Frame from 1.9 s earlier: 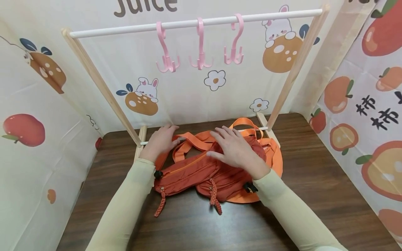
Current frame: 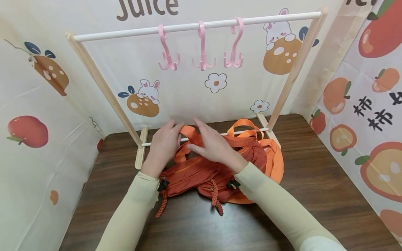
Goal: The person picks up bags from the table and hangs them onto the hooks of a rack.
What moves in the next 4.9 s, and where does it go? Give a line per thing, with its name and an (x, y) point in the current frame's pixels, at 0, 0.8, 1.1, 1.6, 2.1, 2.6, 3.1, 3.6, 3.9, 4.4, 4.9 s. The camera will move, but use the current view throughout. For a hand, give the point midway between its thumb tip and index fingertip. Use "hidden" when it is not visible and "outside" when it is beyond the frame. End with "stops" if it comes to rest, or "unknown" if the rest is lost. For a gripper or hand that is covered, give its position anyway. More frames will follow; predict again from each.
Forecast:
rust-red waist bag with orange strap: (190, 174) (190, 174) (190, 173) (191, 173) (191, 172) (192, 172) (191, 170) (189, 159) (186, 155) (182, 146) (181, 142)
left hand: (181, 127) (181, 121) (178, 117) (174, 118) (170, 118) (173, 118) (167, 113) (159, 100) (154, 87) (142, 69) (139, 56)
right hand: (190, 132) (189, 124) (189, 120) (193, 115) (198, 111) (199, 110) (196, 107) (192, 96) (188, 86) (181, 69) (180, 58)

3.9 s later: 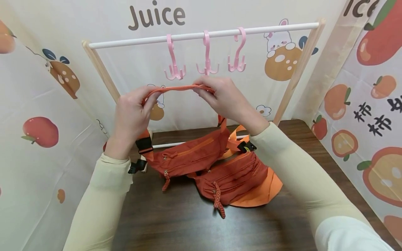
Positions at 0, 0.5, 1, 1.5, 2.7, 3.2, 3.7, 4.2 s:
rust-red waist bag with orange strap: (190, 155) (187, 146) (186, 142) (187, 137) (186, 142) (184, 143) (181, 144) (179, 142)
left hand: (161, 91) (151, 74) (148, 63) (152, 59) (158, 72) (152, 85) (148, 106) (146, 126)
right hand: (193, 90) (186, 74) (186, 64) (187, 63) (188, 74) (196, 92) (198, 108) (197, 109)

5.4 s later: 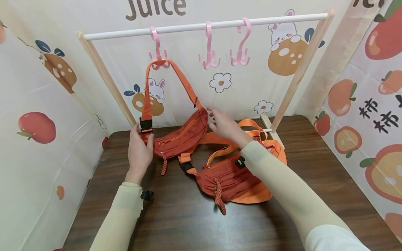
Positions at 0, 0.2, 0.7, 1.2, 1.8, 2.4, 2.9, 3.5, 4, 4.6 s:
left hand: (143, 129) (143, 130) (142, 132) (147, 134) (175, 140) (200, 152) (200, 149) (200, 145) (201, 144) (205, 147)
right hand: (207, 114) (210, 116) (216, 120) (221, 128) (222, 135) (220, 138) (221, 143) (224, 145) (228, 141) (232, 133)

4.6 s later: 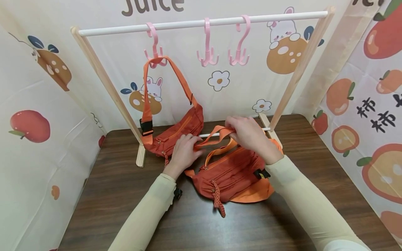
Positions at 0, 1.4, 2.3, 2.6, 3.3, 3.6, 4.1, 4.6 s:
rust-red waist bag with orange strap: (229, 174) (229, 175) (229, 175) (229, 173) (227, 170) (223, 168) (219, 164) (213, 154)
left hand: (203, 146) (197, 130) (199, 128) (202, 129) (201, 122) (199, 118) (198, 111) (197, 96)
right hand: (230, 132) (234, 123) (229, 126) (232, 126) (225, 116) (224, 112) (223, 105) (220, 92)

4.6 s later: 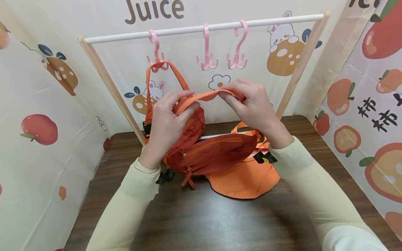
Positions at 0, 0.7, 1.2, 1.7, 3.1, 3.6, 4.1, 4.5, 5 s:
rust-red waist bag with orange strap: (213, 154) (213, 144) (212, 136) (212, 132) (212, 127) (211, 126) (212, 125) (212, 125) (209, 127)
left hand: (197, 98) (201, 81) (197, 71) (199, 67) (193, 58) (193, 58) (194, 60) (194, 61) (191, 63)
right hand: (219, 94) (214, 83) (217, 69) (218, 60) (219, 53) (218, 52) (217, 51) (217, 52) (214, 56)

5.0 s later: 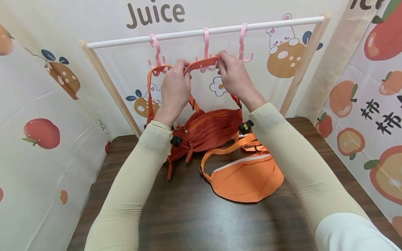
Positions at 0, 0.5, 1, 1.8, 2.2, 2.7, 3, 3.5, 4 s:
left hand: (191, 66) (191, 70) (189, 84) (190, 95) (192, 98) (189, 100) (188, 101) (186, 102) (184, 110)
right hand: (214, 59) (213, 64) (217, 75) (220, 82) (222, 85) (228, 89) (231, 92) (243, 95) (250, 100)

